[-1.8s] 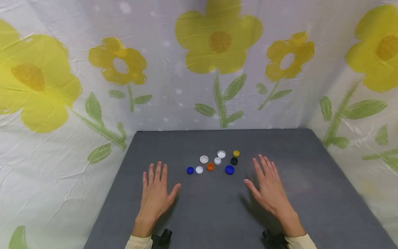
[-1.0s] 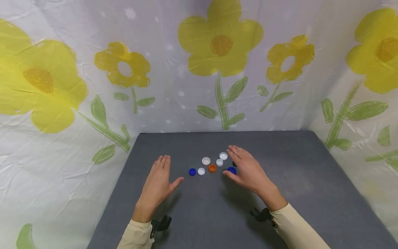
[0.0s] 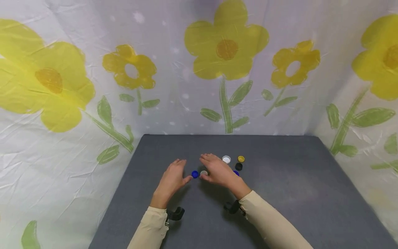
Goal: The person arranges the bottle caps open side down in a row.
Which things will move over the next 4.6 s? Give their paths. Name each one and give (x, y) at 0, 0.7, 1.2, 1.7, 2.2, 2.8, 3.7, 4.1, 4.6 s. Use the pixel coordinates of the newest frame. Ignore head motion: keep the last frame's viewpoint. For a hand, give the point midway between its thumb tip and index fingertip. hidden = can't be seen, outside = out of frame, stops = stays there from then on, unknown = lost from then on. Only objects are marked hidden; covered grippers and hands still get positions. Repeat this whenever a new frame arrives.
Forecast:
small blue bottle cap: (195, 174) (195, 174) (194, 174) (195, 173) (195, 176) (198, 183) (197, 179) (199, 180) (199, 187)
left hand: (185, 169) (189, 174) (190, 174) (190, 173) (191, 175) (194, 183) (193, 180) (194, 181) (194, 187)
right hand: (197, 167) (194, 174) (193, 174) (193, 173) (193, 175) (196, 183) (199, 179) (197, 180) (196, 187)

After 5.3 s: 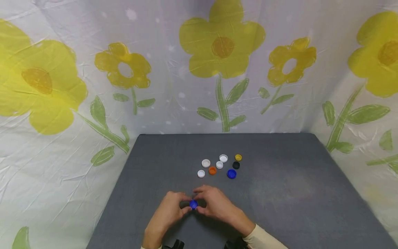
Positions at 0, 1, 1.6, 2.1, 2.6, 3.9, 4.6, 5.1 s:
small blue bottle cap: (193, 205) (193, 215) stops
left hand: (189, 204) (187, 214) (185, 191) (190, 175) (194, 171) (195, 174) (197, 177) (198, 179)
right hand: (191, 204) (191, 213) (196, 191) (200, 169) (200, 170) (201, 172) (201, 176) (202, 179)

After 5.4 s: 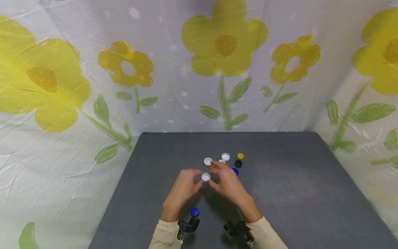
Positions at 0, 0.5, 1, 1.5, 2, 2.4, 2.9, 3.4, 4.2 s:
white bottle cap with green logo: (206, 177) (208, 175) (208, 174) (207, 173) (209, 176) (209, 186) (208, 199) (209, 206) (209, 210)
left hand: (201, 178) (202, 174) (202, 175) (202, 175) (203, 176) (205, 187) (204, 199) (204, 206) (204, 206)
right hand: (205, 178) (207, 176) (210, 172) (206, 174) (207, 177) (207, 188) (206, 199) (207, 206) (208, 208)

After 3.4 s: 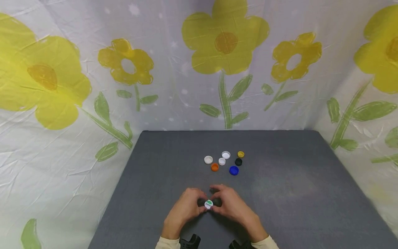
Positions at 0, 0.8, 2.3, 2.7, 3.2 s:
left hand: (204, 204) (204, 204) (207, 169) stops
right hand: (207, 204) (209, 205) (214, 165) stops

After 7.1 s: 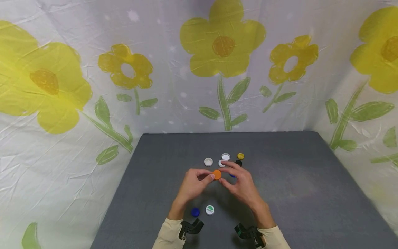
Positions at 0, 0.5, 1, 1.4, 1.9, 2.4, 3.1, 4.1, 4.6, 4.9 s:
orange bottle cap: (217, 175) (221, 176) (228, 189) (228, 201) (227, 207) stops
left hand: (212, 175) (217, 177) (223, 189) (224, 200) (222, 208) (221, 208) (223, 174) stops
right hand: (215, 176) (218, 178) (225, 190) (227, 201) (226, 208) (226, 209) (235, 172) stops

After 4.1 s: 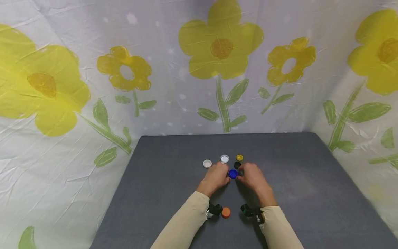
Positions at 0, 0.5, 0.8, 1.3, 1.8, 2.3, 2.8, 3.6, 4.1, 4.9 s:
large blue bottle cap: (233, 174) (233, 174) (234, 174) (232, 172) (230, 171) (226, 175) (225, 177) (224, 176) stops
left hand: (224, 176) (224, 174) (225, 175) (225, 174) (223, 172) (220, 174) (219, 177) (219, 176) (216, 174) (216, 174)
right hand: (234, 174) (233, 175) (233, 175) (232, 172) (229, 173) (227, 176) (225, 178) (223, 178) (225, 174) (221, 176)

